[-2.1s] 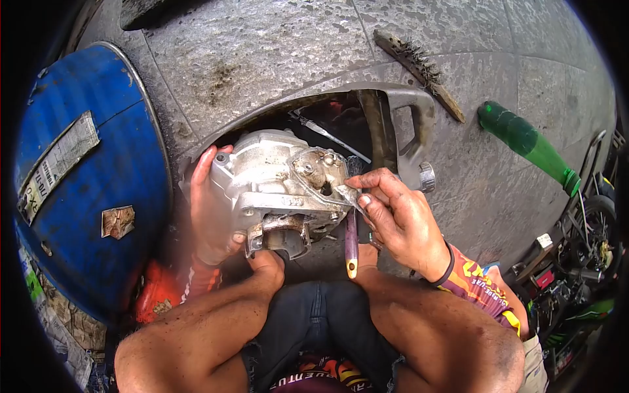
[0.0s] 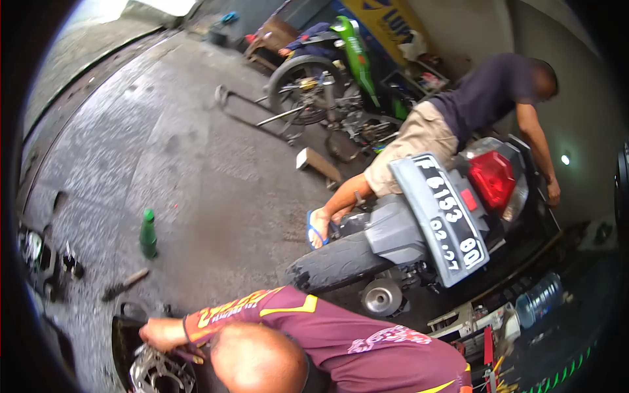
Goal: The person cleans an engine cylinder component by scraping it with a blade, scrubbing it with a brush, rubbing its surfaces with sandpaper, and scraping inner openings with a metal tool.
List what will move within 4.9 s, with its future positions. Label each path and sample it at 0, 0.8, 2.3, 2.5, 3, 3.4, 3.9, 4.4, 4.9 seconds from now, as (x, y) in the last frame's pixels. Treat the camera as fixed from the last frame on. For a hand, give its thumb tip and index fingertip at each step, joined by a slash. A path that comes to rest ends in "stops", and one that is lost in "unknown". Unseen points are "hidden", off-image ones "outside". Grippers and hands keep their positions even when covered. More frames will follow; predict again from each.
silver engine cylinder head: (160, 373) (155, 380) hidden (153, 382) (151, 382) (148, 380) (148, 379) (146, 377) (155, 379)
flat metal scraper blade: hidden (151, 344) (144, 349) (144, 352) (138, 360) (138, 355) (136, 339) (138, 342) (135, 355)
right hand: (155, 343)/(154, 343) (151, 341)/(149, 341) (147, 345)/(146, 345) (147, 347)/(145, 348) (136, 350)/(135, 349) (138, 354)/(135, 350) (138, 338)/(137, 334) (143, 353)/(129, 342) (140, 359)/(129, 355)

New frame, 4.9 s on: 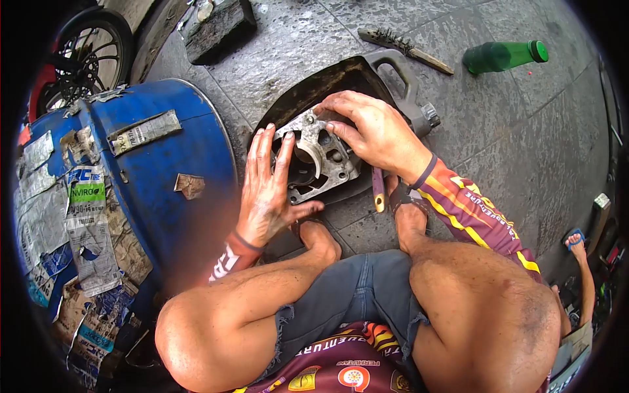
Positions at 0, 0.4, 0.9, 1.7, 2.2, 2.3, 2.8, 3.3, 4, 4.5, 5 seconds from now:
silver engine cylinder head: (314, 157) (324, 144) (324, 142) (312, 151) (305, 146) (308, 141) (292, 141) (292, 138) (290, 146) (278, 146) (286, 142)
flat metal scraper blade: (332, 116) (378, 107) (366, 116) (331, 126) (376, 102) (386, 115) (324, 121) (357, 115) (363, 108) (287, 137) (318, 113)
left hand: (317, 203)/(283, 130) (326, 183)/(296, 102) (317, 167)/(297, 105) (322, 173)/(295, 111) (312, 165)/(286, 106) (303, 164)/(278, 106) (283, 163)/(255, 110) (275, 143)/(245, 111) (249, 166)/(240, 134) (264, 159)/(237, 134) (277, 154)/(245, 133)
right hand: (332, 126)/(323, 107) (386, 114)/(379, 101) (382, 126)/(378, 119) (348, 147)/(338, 138) (390, 111)/(385, 106) (397, 126)/(392, 120) (345, 127)/(342, 117) (370, 127)/(368, 119) (371, 113)/(368, 111) (307, 144)/(307, 139) (322, 129)/(326, 129)

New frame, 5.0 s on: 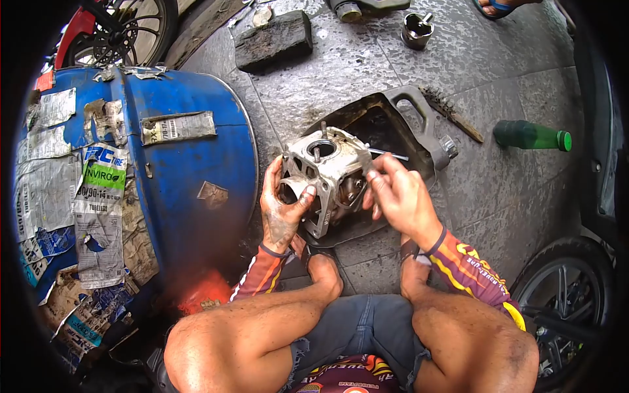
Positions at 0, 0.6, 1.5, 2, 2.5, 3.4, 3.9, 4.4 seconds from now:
silver engine cylinder head: (324, 179) (325, 176) (328, 176) (326, 179) (333, 176) (336, 176) (337, 175) hidden
flat metal scraper blade: (367, 162) (364, 164) (374, 165) (368, 165) (381, 175) (378, 196) (374, 194) (367, 192)
left hand: (316, 189)/(284, 158) (319, 186)/(284, 156) (324, 189)/(283, 157) (324, 188)/(283, 157) (329, 189)/(286, 155) (340, 183)/(289, 149) (340, 184)/(291, 151) unknown
right hand: (368, 178)/(370, 179) (366, 175)/(362, 180) (364, 178)/(368, 159) (360, 177)/(359, 158) (393, 181)/(389, 174) (407, 215)/(370, 193) (401, 222)/(370, 194) (394, 219)/(363, 192)

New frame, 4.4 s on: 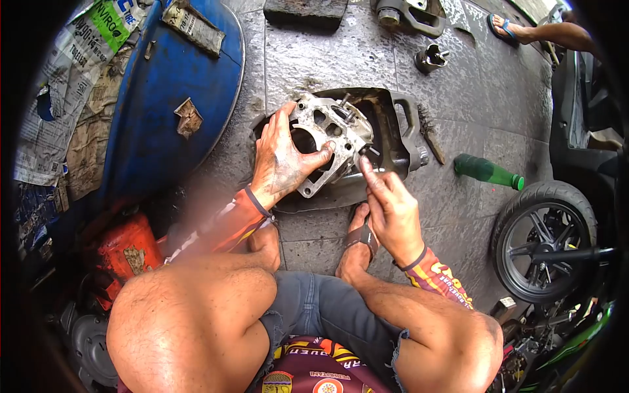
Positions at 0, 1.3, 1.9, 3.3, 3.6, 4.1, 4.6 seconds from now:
flat metal scraper blade: (360, 163) (347, 178) (342, 191) hidden hidden hidden hidden
right hand: (373, 196)/(362, 160) (362, 203)/(350, 174) (364, 210)/(349, 184) unknown

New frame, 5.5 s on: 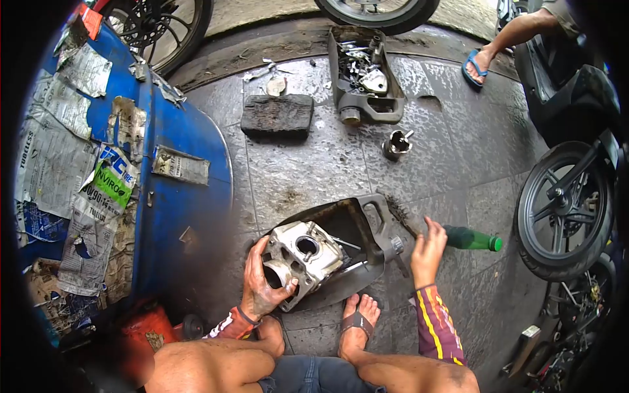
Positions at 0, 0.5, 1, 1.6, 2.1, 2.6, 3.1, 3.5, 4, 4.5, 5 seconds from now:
silver engine cylinder head: (302, 260) (301, 260) (297, 259) (301, 261) (299, 264) (307, 269) (302, 268) (304, 274) stops
wooden-handled wire brush: (401, 216) (401, 216) (402, 214) (351, 234) (340, 250) (321, 237) (343, 255) (340, 271) (315, 247) (340, 263) (348, 263)
left hand: (297, 280)/(266, 238) (296, 281)/(264, 238) (291, 278)/(260, 237) (294, 279)/(261, 238) (295, 284)/(264, 239) (301, 288)/(277, 242) (298, 288)/(273, 243) (299, 292)/(278, 247) (303, 289)/(283, 245) (299, 290)/(277, 244) (305, 287)/(282, 241)
right hand: (422, 236)/(427, 218) (366, 235)/(357, 224) (412, 240)/(418, 232) (368, 280)/(371, 245) (367, 282)/(355, 259) (344, 268)/(332, 242) (366, 292)/(355, 267) (362, 301)/(353, 275) (340, 283)/(332, 257) (365, 295)/(355, 272) (372, 302)/(364, 277)

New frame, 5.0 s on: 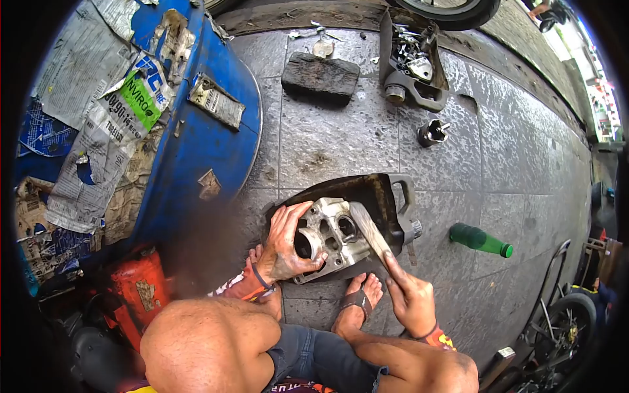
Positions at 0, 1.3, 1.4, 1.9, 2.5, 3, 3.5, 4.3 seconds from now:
silver engine cylinder head: (329, 238) (326, 235) (324, 235) (332, 242) (327, 236) (331, 240) (332, 232) (365, 223)
wooden-handled wire brush: (374, 236) (349, 200) (370, 228) (365, 234) (354, 215) (372, 244) (428, 248) (442, 217)
left hand: (323, 255)/(310, 202) (320, 247)/(302, 198) (317, 247)/(299, 198) (321, 257)/(311, 205) (319, 251)/(305, 201) (317, 253)/(305, 203) (320, 243)/(303, 196) (351, 242)/(348, 183)
right hand: (388, 281)/(388, 253) (368, 239)/(365, 209) (387, 273)/(383, 245) (384, 275)/(380, 245) (369, 261)/(369, 229) (383, 280)/(382, 251) (434, 289)/(441, 263) (435, 236)/(450, 220)

